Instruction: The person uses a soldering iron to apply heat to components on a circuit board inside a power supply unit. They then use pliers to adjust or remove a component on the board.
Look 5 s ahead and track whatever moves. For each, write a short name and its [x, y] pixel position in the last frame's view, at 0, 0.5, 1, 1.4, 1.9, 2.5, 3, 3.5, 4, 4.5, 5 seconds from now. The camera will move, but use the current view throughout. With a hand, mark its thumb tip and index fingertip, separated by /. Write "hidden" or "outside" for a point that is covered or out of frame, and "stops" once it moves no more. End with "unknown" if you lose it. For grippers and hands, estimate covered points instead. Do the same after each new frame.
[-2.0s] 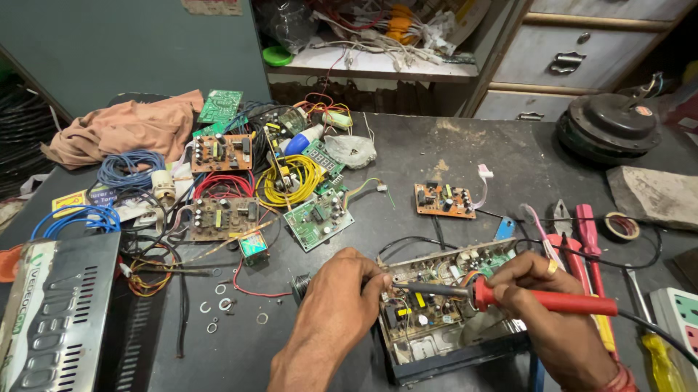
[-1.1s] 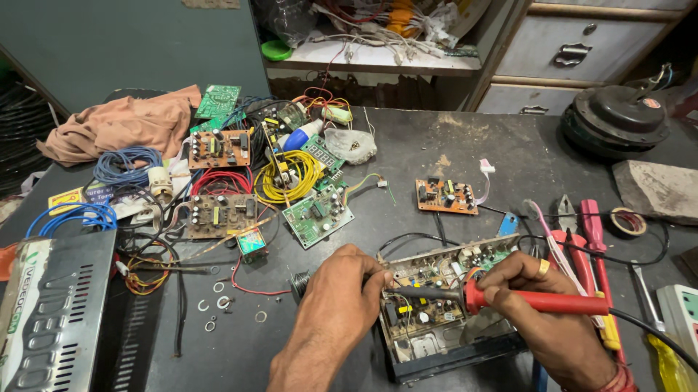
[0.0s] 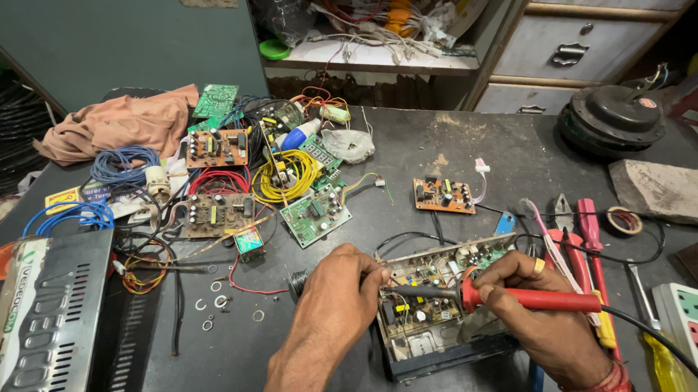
red-handled soldering iron: [472, 295] [498, 293] [543, 270] [544, 269] [536, 274] [535, 274] [535, 274] [536, 275] [521, 280] [516, 283] [489, 297]
left hand: [380, 275]/[372, 276] [380, 273]/[370, 274] [395, 285]/[378, 284] [389, 315]/[398, 302] [373, 319]/[372, 306] [391, 314]/[382, 306] [390, 321]/[384, 312] [383, 311]/[375, 301] [371, 315]/[379, 303] [379, 305]/[366, 293] [375, 313]/[372, 297]
right hand: [486, 291]/[487, 288] [519, 286]/[512, 284] [569, 261]/[562, 259] [568, 259]/[560, 257] [559, 265]/[551, 262] [557, 265]/[547, 263] [559, 265]/[549, 263] [558, 265]/[550, 266] [543, 270]/[538, 276] [535, 271]/[533, 278] [505, 288]/[506, 297]

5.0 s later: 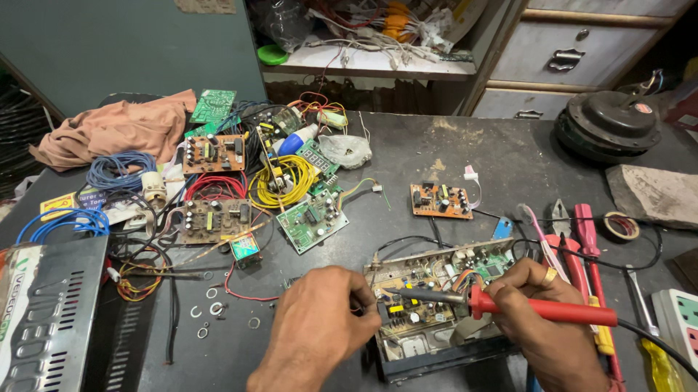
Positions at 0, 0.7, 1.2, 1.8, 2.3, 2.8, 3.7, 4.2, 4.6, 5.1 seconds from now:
red-handled soldering iron: [483, 302] [470, 304] [466, 304] [467, 306] [467, 306] [464, 306] [500, 289] [526, 277] [537, 269] [525, 270]
left hand: [370, 317]/[366, 301] [372, 314]/[361, 306] [371, 315]/[362, 304] [371, 315]/[362, 304] [371, 314]/[362, 306] [371, 313]/[360, 306] [371, 315]/[353, 308] [378, 297]/[358, 295] [376, 294]/[364, 291] [381, 282]/[368, 278]
right hand: [500, 292]/[501, 302] [482, 290]/[485, 308] [478, 290]/[482, 307] [480, 294]/[482, 306] [482, 295]/[483, 308] [478, 295]/[481, 308] [518, 279]/[519, 290] [548, 267]/[552, 279] [568, 260]/[564, 269] [552, 260]/[545, 270]

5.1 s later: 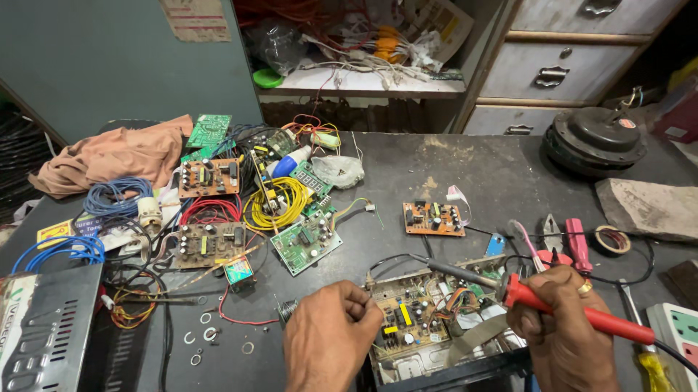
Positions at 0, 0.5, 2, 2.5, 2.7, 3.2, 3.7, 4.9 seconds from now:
red-handled soldering iron: [519, 292] [526, 291] [568, 282] [567, 284] [571, 287] [592, 304] [588, 335] [524, 348]
brown circuit board with yellow components: [408, 317] [408, 317] [440, 317] [440, 318] [440, 318] [438, 319] [438, 325] [435, 324]
left hand: [376, 308]/[363, 304] [360, 299]/[346, 276] [431, 321]/[424, 311] [431, 318]/[423, 310] [430, 313]/[421, 308] [430, 305]/[415, 307] [430, 319]/[418, 315] [425, 316]/[419, 310]
right hand: [545, 281]/[539, 291] [555, 281]/[546, 292] [597, 273]/[598, 289] [597, 277]/[592, 289] [601, 277]/[600, 294] [625, 295]/[614, 301] [614, 326]/[606, 326] [548, 352]/[545, 349]

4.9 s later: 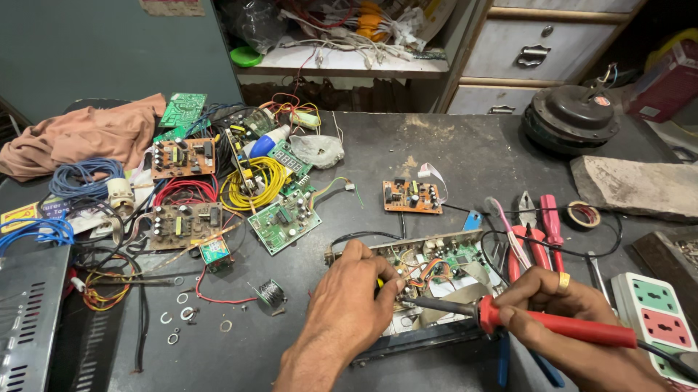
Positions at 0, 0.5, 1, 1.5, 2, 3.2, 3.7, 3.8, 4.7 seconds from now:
red-handled soldering iron: [491, 314] [489, 313] [488, 313] [488, 312] [525, 305] outside outside outside [677, 235]
left hand: [397, 286]/[391, 281] [397, 286]/[391, 281] [397, 286]/[391, 282] [397, 285]/[391, 282] [396, 283]/[391, 277] [400, 284]/[392, 253] [376, 284]/[370, 264] [373, 285]/[369, 266] [378, 283]/[365, 277]
right hand: [512, 316]/[511, 313] [510, 315]/[504, 312] [507, 314]/[509, 309] [506, 314]/[505, 310] [537, 297]/[544, 294] outside outside outside [464, 288]/[457, 273]

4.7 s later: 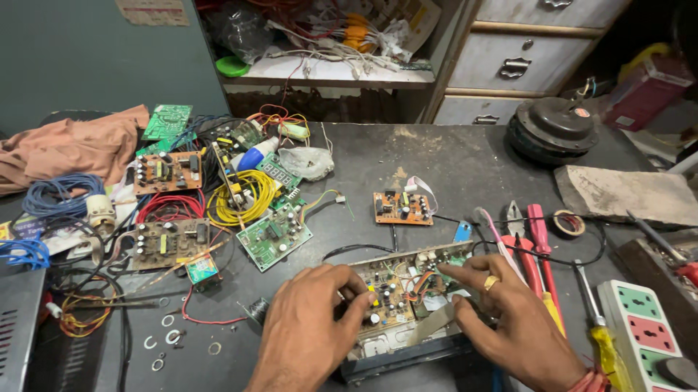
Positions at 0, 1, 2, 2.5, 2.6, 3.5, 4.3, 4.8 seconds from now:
left hand: [369, 298]/[356, 292] [361, 304]/[354, 293] [360, 306]/[353, 296] [361, 304]/[353, 294] [360, 307]/[353, 297] [359, 306]/[352, 296] [356, 304]/[352, 294] [370, 341]/[357, 283]
right hand: [455, 300]/[447, 285] [440, 288]/[441, 273] [436, 291]/[440, 278] [437, 291]/[440, 275] [438, 293]/[439, 277] [444, 294]/[442, 286] [444, 276]/[440, 268] [427, 286]/[423, 278]

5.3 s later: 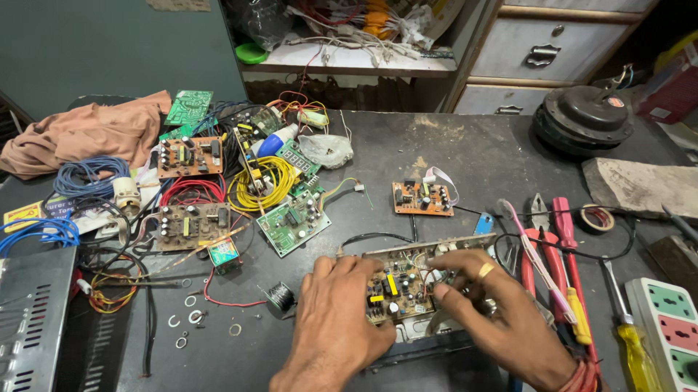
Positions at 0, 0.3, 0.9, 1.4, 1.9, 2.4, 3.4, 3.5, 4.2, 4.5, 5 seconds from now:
blue-handled pliers: [515, 383] [515, 383] [515, 383] [515, 383] [515, 383] [515, 383] [515, 383] [515, 383] [628, 346] [554, 288] [505, 274]
open metal power supply chassis: [430, 303] [433, 303] [429, 306] [432, 305] [431, 305] [433, 305] [445, 301] [445, 301] [447, 304] [447, 304] [441, 306]
left hand: [384, 324]/[378, 262] [388, 326]/[377, 259] [349, 326]/[348, 306] [355, 347]/[340, 331] [354, 324]/[339, 314] [361, 336]/[338, 321] [379, 336]/[370, 330] [385, 337]/[368, 331] [392, 346]/[371, 332] [403, 329]/[381, 270] [390, 335]/[381, 268]
right hand: [439, 294]/[431, 275] [446, 304]/[437, 287] [431, 306]/[422, 280] [433, 309]/[428, 286] [432, 306]/[429, 282] [421, 303]/[427, 284] [563, 297]/[573, 305] [558, 323]/[571, 331] [599, 346]/[613, 337] [557, 305]/[545, 286] [495, 270]/[480, 266]

